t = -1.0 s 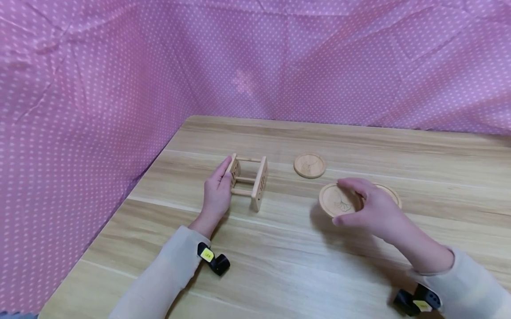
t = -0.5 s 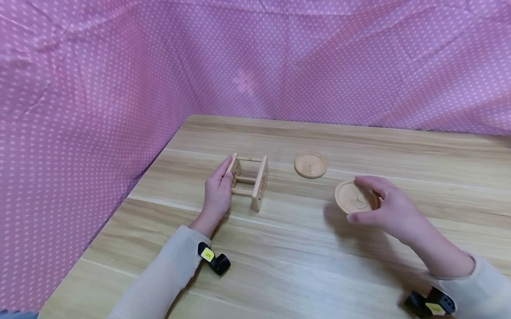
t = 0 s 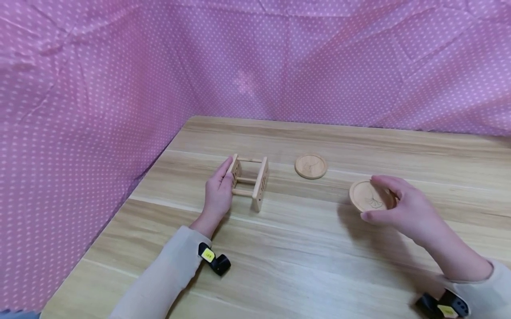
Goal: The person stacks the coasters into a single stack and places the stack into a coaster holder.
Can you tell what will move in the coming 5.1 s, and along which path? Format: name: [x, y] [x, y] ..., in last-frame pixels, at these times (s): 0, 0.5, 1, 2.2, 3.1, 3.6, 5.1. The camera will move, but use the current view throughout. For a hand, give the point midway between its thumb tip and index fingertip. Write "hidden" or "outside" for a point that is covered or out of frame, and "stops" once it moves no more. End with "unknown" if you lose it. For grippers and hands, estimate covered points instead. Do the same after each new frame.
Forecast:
round wooden coaster: [372, 197] [382, 196] stops
right hand: [362, 194] [372, 193] [375, 192] [372, 194] [357, 176] [334, 172] [309, 160]

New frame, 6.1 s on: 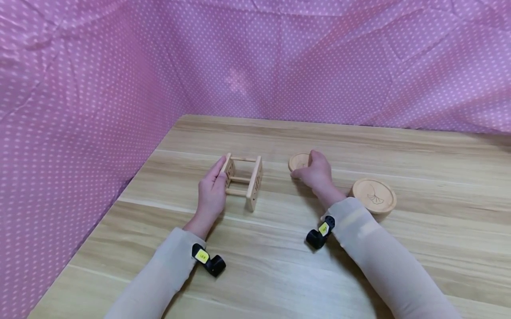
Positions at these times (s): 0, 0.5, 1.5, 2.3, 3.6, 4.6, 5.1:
round wooden coaster: [303, 164] [303, 165] [298, 167] [299, 169] [341, 182] [375, 191] [377, 193]
right hand: [296, 171] [297, 171] [292, 163] [293, 166] [334, 180] [367, 186] [369, 187]

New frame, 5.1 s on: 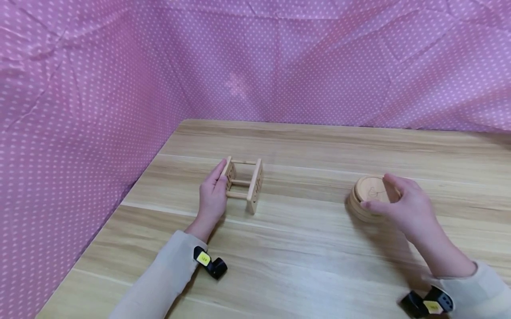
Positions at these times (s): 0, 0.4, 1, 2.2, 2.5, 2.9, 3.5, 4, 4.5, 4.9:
left hand: [221, 166] [221, 166] [215, 161] [340, 195] [349, 199] [357, 200] [362, 201] [361, 202] [359, 202] [353, 200]

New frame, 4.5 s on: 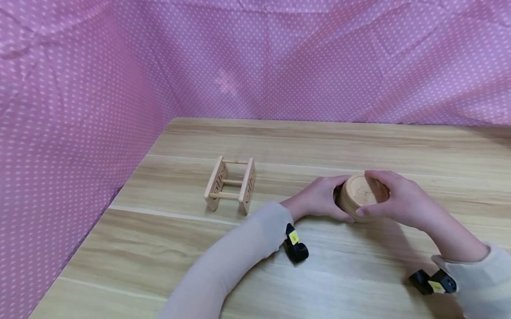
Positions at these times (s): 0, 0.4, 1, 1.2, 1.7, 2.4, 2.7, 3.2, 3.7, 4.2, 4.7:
stack of wooden coasters: [363, 196] [359, 196] [355, 196] [352, 195] [349, 197] [356, 199] [354, 197] [354, 197] [354, 198] [352, 199] [348, 195]
left hand: [352, 200] [347, 198] [342, 195] [341, 194] [339, 193] [347, 192] [346, 192] [345, 197] [347, 199] [345, 201] [341, 197]
right hand: [356, 190] [356, 189] [358, 192] [357, 192] [353, 197] [352, 198] [349, 197] [348, 197] [349, 198] [346, 199] [343, 196]

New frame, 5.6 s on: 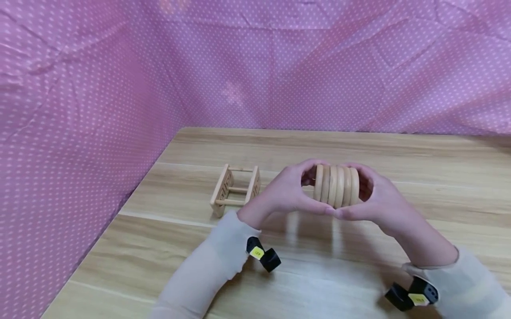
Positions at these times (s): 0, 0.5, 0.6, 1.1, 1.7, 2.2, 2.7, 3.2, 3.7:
stack of wooden coasters: [337, 186] [305, 177] [297, 176] [264, 173] [238, 176] [229, 177] [229, 180] [229, 181] [232, 183]
left hand: [329, 189] [299, 180] [292, 179] [261, 176] [235, 176] [225, 178] [225, 180] [228, 181] [230, 182]
right hand: [330, 188] [300, 180] [294, 180] [264, 177] [239, 178] [228, 181] stops

